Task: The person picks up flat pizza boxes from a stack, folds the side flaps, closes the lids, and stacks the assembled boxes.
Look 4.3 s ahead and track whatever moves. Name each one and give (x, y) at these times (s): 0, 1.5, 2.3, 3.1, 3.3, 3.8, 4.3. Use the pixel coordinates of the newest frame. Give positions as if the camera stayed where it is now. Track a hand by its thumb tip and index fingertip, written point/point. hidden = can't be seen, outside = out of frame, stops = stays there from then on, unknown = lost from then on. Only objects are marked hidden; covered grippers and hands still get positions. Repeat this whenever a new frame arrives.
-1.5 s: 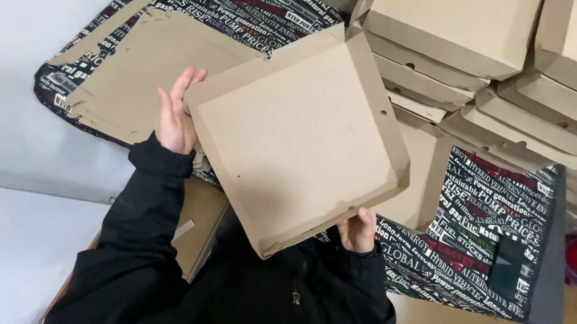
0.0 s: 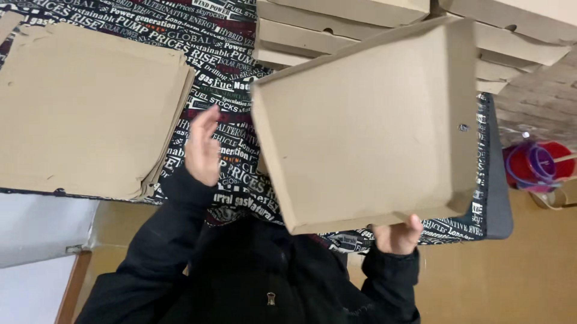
cardboard pizza box lid: (365, 135) (465, 138) (364, 127) (333, 151) (330, 152) (325, 156) (325, 157)
cardboard pizza box base: hidden (337, 145) (313, 143) hidden hidden hidden hidden
left hand: (214, 148)/(214, 111) (270, 184)/(266, 188) (285, 195)/(282, 193) (267, 175)/(254, 144) (282, 109)/(273, 96) (306, 77)/(282, 95) (304, 83)/(291, 87)
right hand: (410, 215)/(405, 191) (463, 201)/(485, 194) (359, 190)/(376, 165) (293, 214)/(304, 183) (329, 204)/(349, 185) (385, 200)/(401, 195) (383, 203)/(400, 196)

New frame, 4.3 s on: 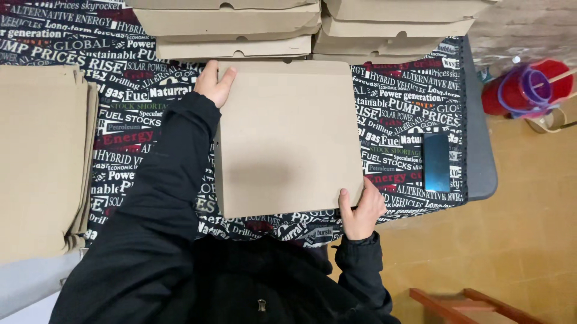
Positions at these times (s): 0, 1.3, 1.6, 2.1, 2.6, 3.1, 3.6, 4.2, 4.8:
cardboard pizza box lid: (288, 140) (272, 198) (221, 79) outside outside outside outside stops
left hand: (232, 69)/(220, 75) (191, 110)/(202, 115) outside (144, 55)/outside (137, 2)/outside outside unknown
right hand: (345, 192)/(364, 179) (355, 238)/(367, 213) (360, 163)/(385, 118) outside outside (425, 120)/(445, 110) (421, 166)/(451, 161) (412, 178)/(431, 175) (315, 191)/(322, 178)

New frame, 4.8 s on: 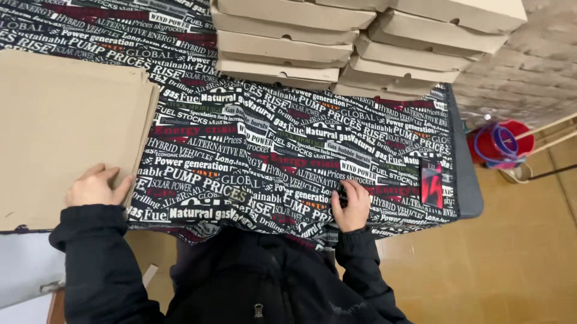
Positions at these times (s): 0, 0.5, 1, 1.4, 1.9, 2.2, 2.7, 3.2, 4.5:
cardboard pizza box base: (63, 135) (32, 139) (170, 146) (240, 185) (271, 161) (274, 159) (279, 157) (276, 163) (283, 136)
left hand: (128, 178)/(116, 172) (101, 186)/(102, 172) (168, 226)/(179, 216) (215, 269)/(226, 262) (205, 234)/(202, 228) (213, 234)/(213, 231) (221, 226)/(221, 224) (220, 228)/(219, 225) (229, 184)/(227, 183)
right hand: (335, 192)/(341, 182) (335, 191)/(340, 183) (329, 198)/(338, 185) (286, 237)/(285, 221) (309, 224)/(307, 218) (309, 223)/(307, 218) (306, 226)/(303, 221) (372, 211)/(370, 202) (350, 181)/(351, 168)

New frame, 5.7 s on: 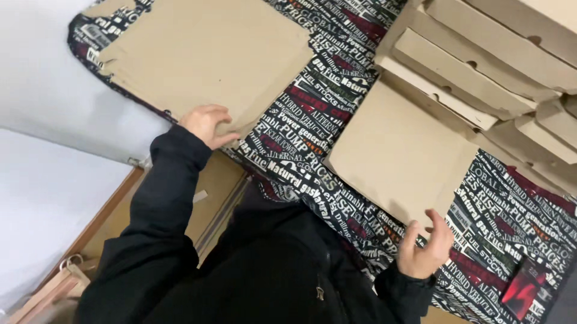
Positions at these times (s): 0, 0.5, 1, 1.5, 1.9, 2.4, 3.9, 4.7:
cardboard pizza box lid: (207, 59) (204, 65) (207, 83) (218, 74) (222, 78) (233, 83) (457, 214) (435, 212)
left hand: (237, 134)/(228, 121) (244, 144)/(247, 142) (232, 194)/(224, 175) (233, 167)/(224, 167) (239, 168)/(229, 168) (248, 166)/(238, 159) (289, 222)/(280, 219) (281, 221)/(273, 215)
right hand: (419, 222)/(431, 212) (295, 172)/(297, 148) (253, 152)/(257, 146) (251, 155)/(255, 147) (252, 160)/(256, 152) (249, 164)/(253, 157) (564, 235)/(550, 196) (530, 210)/(509, 187)

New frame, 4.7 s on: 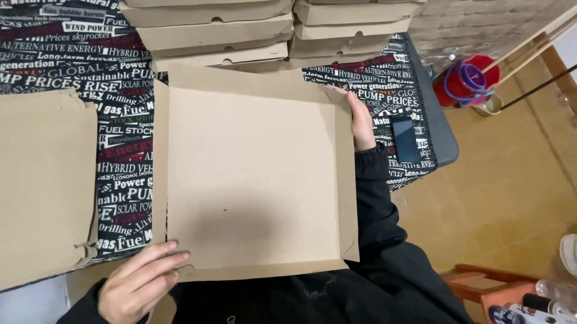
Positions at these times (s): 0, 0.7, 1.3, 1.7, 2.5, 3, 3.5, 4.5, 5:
cardboard pizza box base: (284, 72) (284, 72) (253, 127) (260, 139) (255, 132) (259, 133) (267, 135) hidden hidden
cardboard pizza box lid: (257, 176) (300, 149) (446, 95) (427, 100) (380, 102) (372, 102) (340, 96) (285, 132) (283, 130)
left hand: (177, 281)/(169, 282) (203, 205)/(198, 199) (211, 193)/(208, 190) (196, 214)/(197, 212) (209, 197)/(202, 200) (217, 197)/(212, 203) (244, 209)/(236, 204) (241, 210)/(224, 171) (242, 206)/(228, 175)
right hand: (348, 93)/(328, 86) (401, 118)/(387, 102) (540, 171)/(551, 154) (512, 151)/(521, 139) (457, 131)/(464, 113) (442, 127)/(448, 106) (352, 148)/(370, 122) (236, 205)/(235, 186) (240, 199)/(238, 185)

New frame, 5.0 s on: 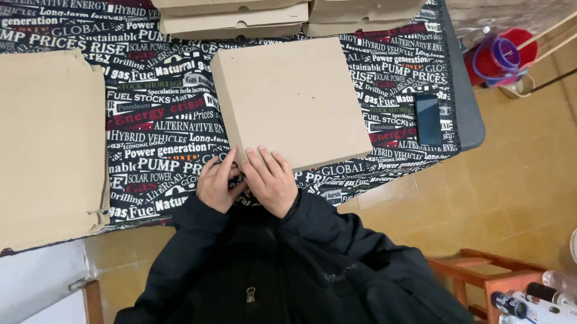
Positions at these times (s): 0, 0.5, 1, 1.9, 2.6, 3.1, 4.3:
cardboard pizza box lid: (293, 103) (291, 100) (294, 101) (289, 114) (336, 52) outside outside
left hand: (246, 181)/(233, 149) (250, 178)/(234, 145) (252, 184)/(233, 145) (236, 60)/(215, 55) outside outside outside
right hand: (244, 175)/(242, 160) (271, 169)/(265, 154) (267, 174)/(259, 161) (350, 160)/(363, 150) (438, 128)/(431, 106) outside outside

